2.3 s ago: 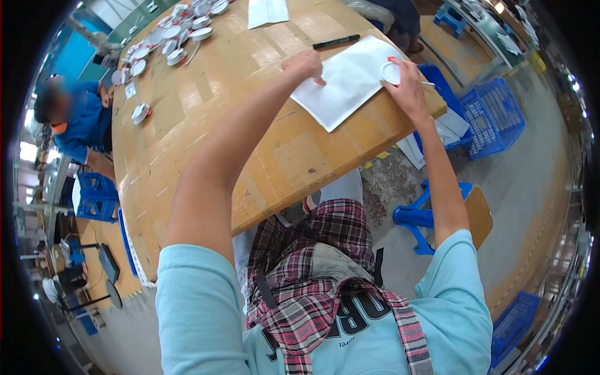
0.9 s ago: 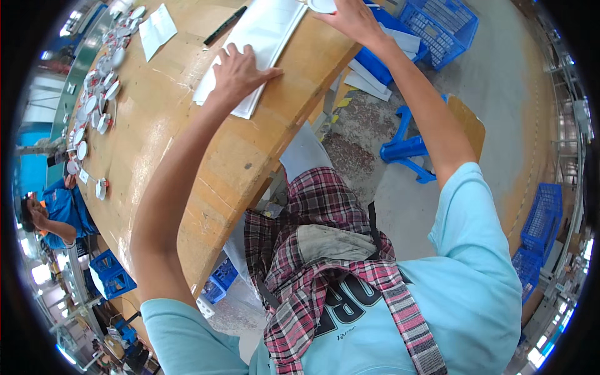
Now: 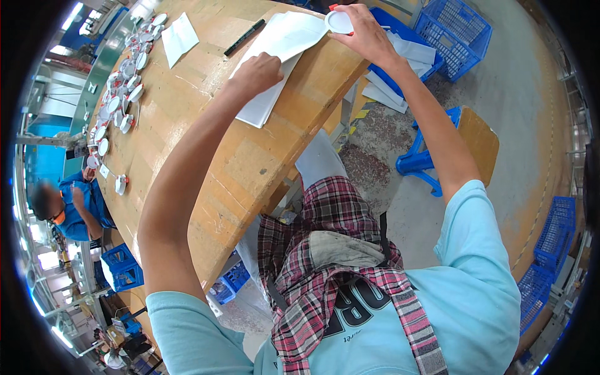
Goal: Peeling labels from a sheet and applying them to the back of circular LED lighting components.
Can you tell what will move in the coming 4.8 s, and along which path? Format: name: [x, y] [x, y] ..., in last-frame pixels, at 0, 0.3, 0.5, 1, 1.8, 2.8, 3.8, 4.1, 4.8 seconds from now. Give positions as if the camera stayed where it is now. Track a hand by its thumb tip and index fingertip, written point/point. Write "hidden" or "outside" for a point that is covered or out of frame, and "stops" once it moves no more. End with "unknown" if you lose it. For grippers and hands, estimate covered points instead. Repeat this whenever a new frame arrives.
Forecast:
round white LED light with red clips: [338, 22] [336, 22] [331, 12] [284, 37] [260, 39] [260, 39] [259, 45] [265, 47] [268, 45]
silver label sheet with white backing: [277, 49] [269, 52] [241, 40] [109, 179] [178, 296] [175, 271] hidden hidden hidden
left hand: [276, 76]/[267, 74] [265, 69]/[264, 65] [218, 43]/[217, 38] [111, 200]/[114, 192] [186, 299]/[185, 298] [185, 281]/[187, 281] [226, 112]/[224, 108] [249, 100]/[229, 94] [247, 103]/[227, 95]
right hand: [334, 32]/[337, 8] [330, 32]/[333, 6] [325, 25]/outside [288, 46]/[278, 24] [174, 185]/[160, 185] [173, 198]/[161, 198] [284, 58]/[277, 31] [284, 62]/[273, 32] [282, 59]/[279, 38]

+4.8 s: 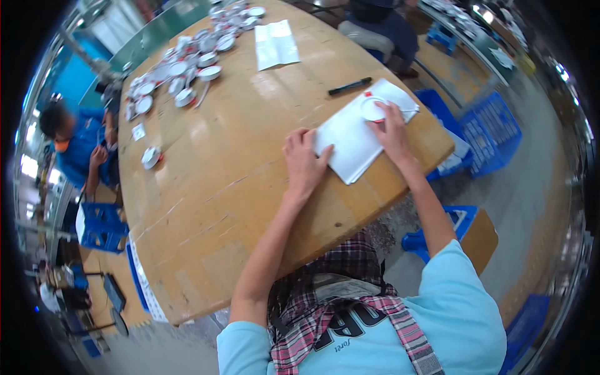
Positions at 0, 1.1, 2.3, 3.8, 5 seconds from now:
round white LED light with red clips: [374, 109] [409, 117] [410, 121] [385, 108] [385, 108]
silver label sheet with white backing: [361, 133] [357, 130] [366, 130] [249, 184] [244, 222]
left hand: [329, 149]/[313, 132] [342, 180]/[325, 151] [330, 140]/[312, 127] [200, 194]/[206, 191] [238, 243]/[247, 218]
right hand: [371, 123]/[379, 104] [409, 128]/[416, 114] [400, 132]/[414, 115] [313, 184]/[296, 154] [309, 197]/[294, 194]

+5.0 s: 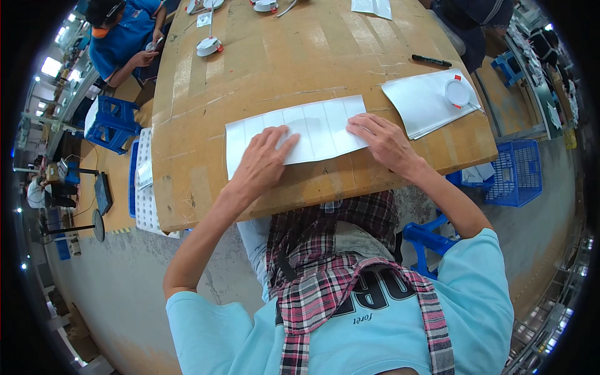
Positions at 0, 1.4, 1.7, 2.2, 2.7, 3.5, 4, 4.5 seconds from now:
left hand: [272, 159]/[293, 135] [235, 144]/[226, 131] [229, 144]/[223, 143] [230, 142]/[228, 138] [228, 145]/[229, 139] [228, 145]/[229, 138] [232, 143]/[231, 134] [231, 137]/[229, 133]
right hand: [365, 137]/[353, 128] [363, 120]/[366, 92] [361, 120]/[366, 103] [358, 122]/[358, 116] [355, 123]/[359, 114] [357, 114]/[361, 112] [360, 111]/[364, 111] unknown

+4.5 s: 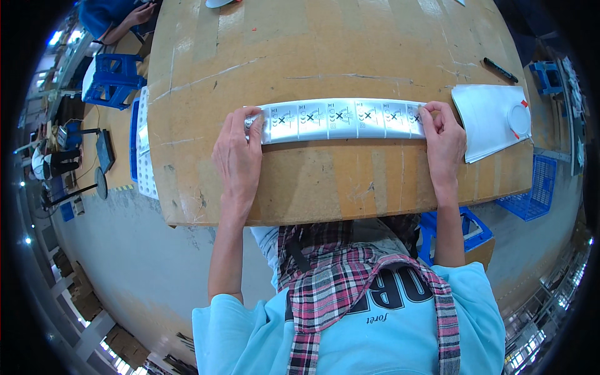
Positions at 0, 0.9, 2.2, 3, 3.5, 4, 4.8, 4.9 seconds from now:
silver label sheet with white backing: [337, 119] [343, 118] [349, 111] [347, 112] [341, 113] [342, 114] stops
left hand: [258, 119]/[254, 112] [254, 120]/[252, 113] [275, 122]/[322, 116] [283, 126]/[326, 116] [291, 129]/[330, 113] [294, 130]/[331, 116] [278, 128]/[328, 118] [276, 128]/[327, 118]

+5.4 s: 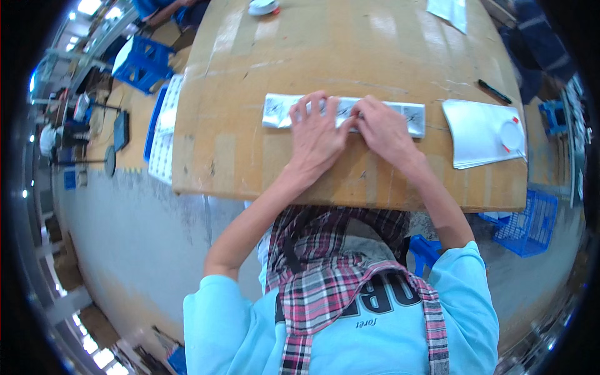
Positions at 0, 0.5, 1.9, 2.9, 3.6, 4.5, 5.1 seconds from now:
silver label sheet with white backing: [344, 114] [333, 113] [335, 117] [282, 135] [378, 165] [318, 82] [362, 138]
left hand: [345, 121]/[339, 101] [280, 125]/[257, 93] [323, 133]/[331, 110] [282, 138]/[275, 136] [271, 155]/[266, 154] [245, 116]/[247, 104] [297, 181]/[309, 159]
right hand: [357, 119]/[360, 116] [356, 121]/[361, 118] [342, 132]/[345, 112] [462, 101]/[466, 101] [412, 145]/[408, 138] [468, 116]/[453, 122] [407, 105]/[398, 89]

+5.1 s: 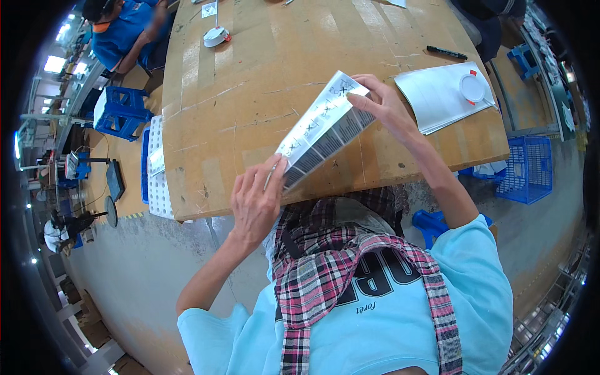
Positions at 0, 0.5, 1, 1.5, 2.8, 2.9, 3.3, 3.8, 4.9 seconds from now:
silver label sheet with white backing: [323, 131] [328, 143] [325, 141] [316, 134] [327, 104] [324, 109] [320, 115] [310, 106] [300, 97]
round white LED light with wire: hidden hidden hidden hidden [284, 61] [262, 41] stops
left hand: [279, 183]/[283, 161] [312, 104]/[313, 102] [268, 82]/[260, 73] outside [285, 37]/[296, 38] [292, 52]/[301, 51] [273, 52]/[288, 51] [271, 52]/[280, 55] [278, 47]/[286, 52]
right hand: [354, 91]/[347, 79] [315, 73]/[314, 71] [298, 77]/[298, 74] [295, 76]/[295, 75] [321, 44]/[315, 40] [319, 46]/[314, 42] [310, 40]/[303, 38] [296, 46]/[289, 45] [288, 49]/[281, 41]

